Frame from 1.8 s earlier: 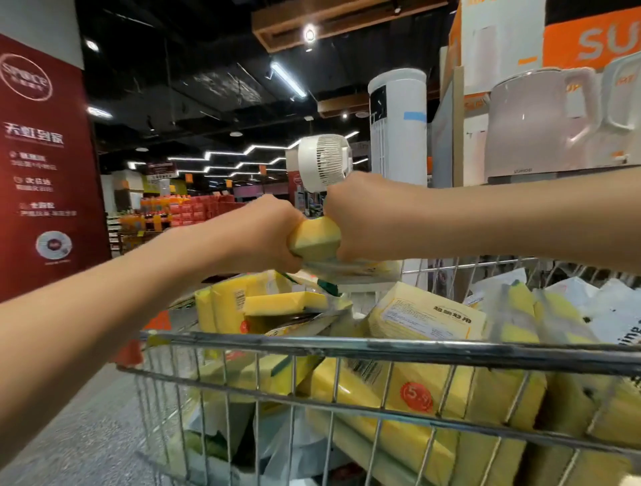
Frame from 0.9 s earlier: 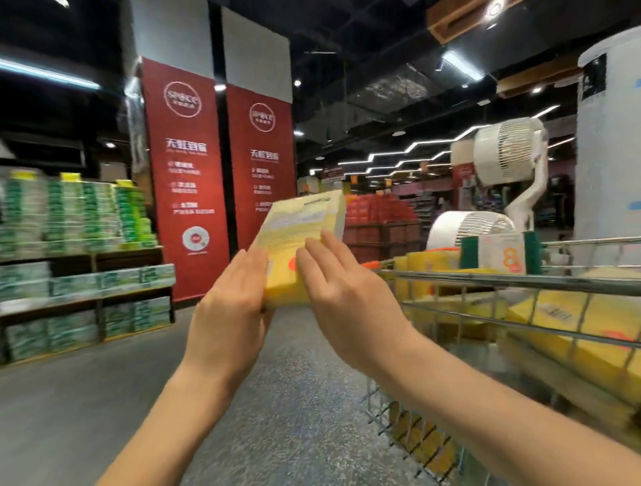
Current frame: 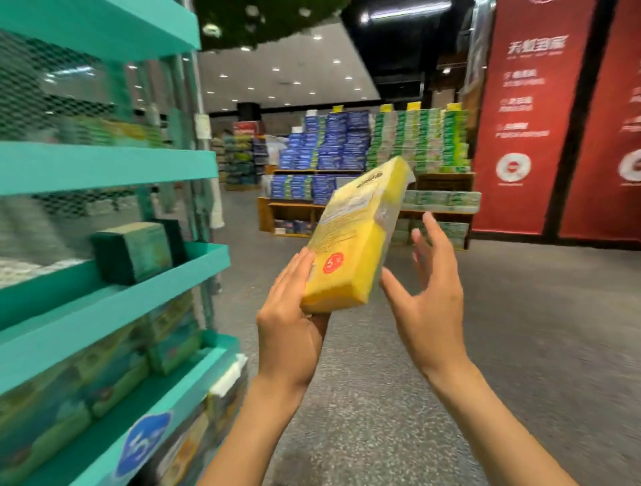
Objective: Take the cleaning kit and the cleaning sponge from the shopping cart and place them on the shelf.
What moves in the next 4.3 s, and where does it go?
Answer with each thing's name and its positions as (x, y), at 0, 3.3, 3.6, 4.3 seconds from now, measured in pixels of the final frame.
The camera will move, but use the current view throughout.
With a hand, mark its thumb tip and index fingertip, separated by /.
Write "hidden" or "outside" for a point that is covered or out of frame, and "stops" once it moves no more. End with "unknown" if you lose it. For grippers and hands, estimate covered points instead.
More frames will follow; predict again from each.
yellow-backed cleaning set pack: (356, 235) hidden outside hidden

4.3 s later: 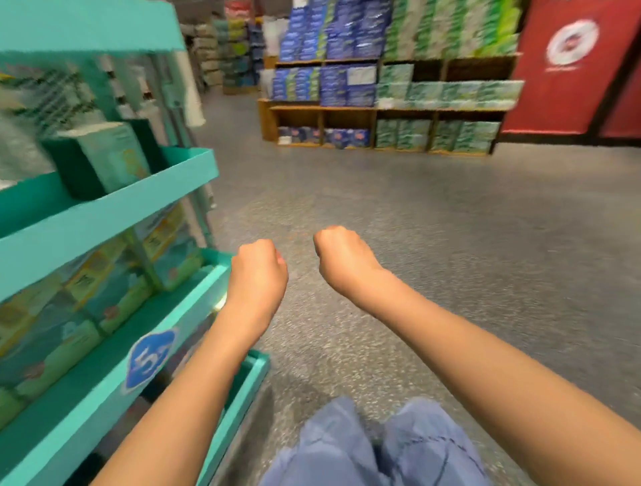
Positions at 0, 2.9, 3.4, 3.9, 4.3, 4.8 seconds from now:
yellow-backed cleaning set pack: hidden hidden hidden outside (378, 78) (247, 251)

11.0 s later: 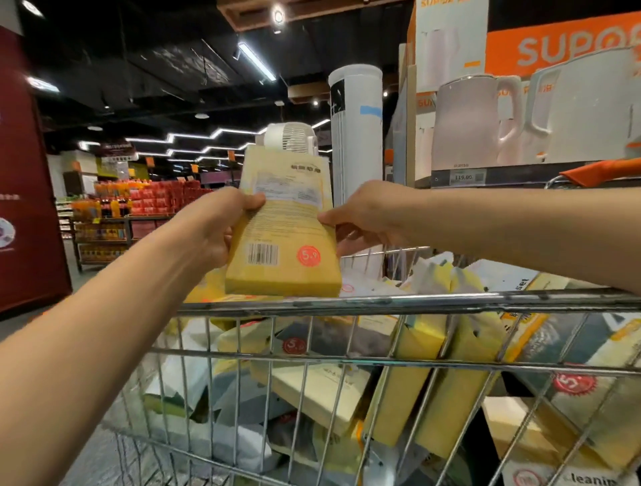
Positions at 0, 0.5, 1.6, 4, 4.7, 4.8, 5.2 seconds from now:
yellow-backed cleaning set pack: (283, 222) outside hidden hidden hidden hidden hidden
left hand: (269, 201)/(270, 210) outside unknown
right hand: (318, 220)/(327, 228) (2, 170)/(49, 181) unknown

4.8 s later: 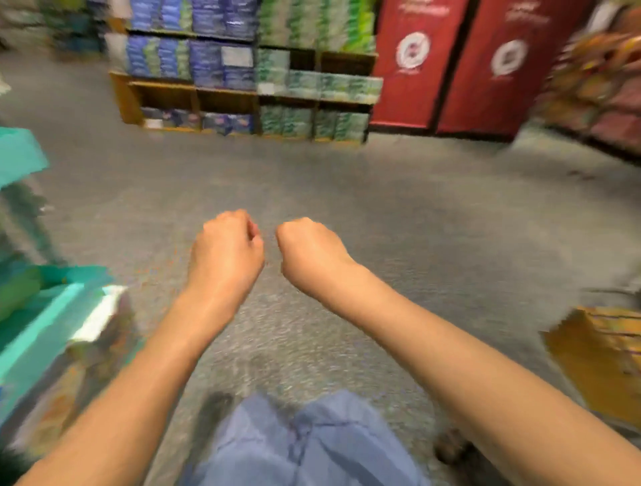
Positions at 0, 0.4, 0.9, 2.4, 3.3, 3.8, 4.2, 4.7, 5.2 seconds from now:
yellow-backed cleaning set pack: hidden hidden hidden hidden hidden hidden outside (152, 9) outside
left hand: (249, 229)/(252, 232) (502, 141)/(507, 149) unknown
right hand: (293, 246)/(283, 238) (590, 157)/(567, 163) unknown

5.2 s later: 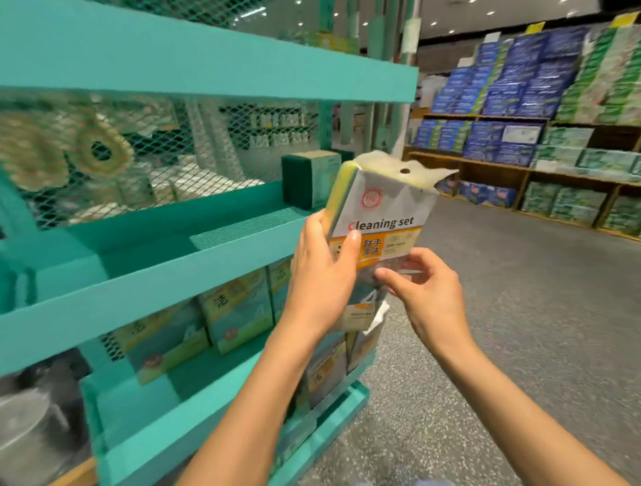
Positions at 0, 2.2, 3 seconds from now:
yellow-backed cleaning set pack: (373, 246) (173, 335) (175, 338)
left hand: (362, 227)/(340, 213) (131, 360)/(130, 342) (309, 324)/(308, 329)
right hand: (372, 270)/(383, 254) (216, 336)/(209, 322) (364, 331)/(357, 323)

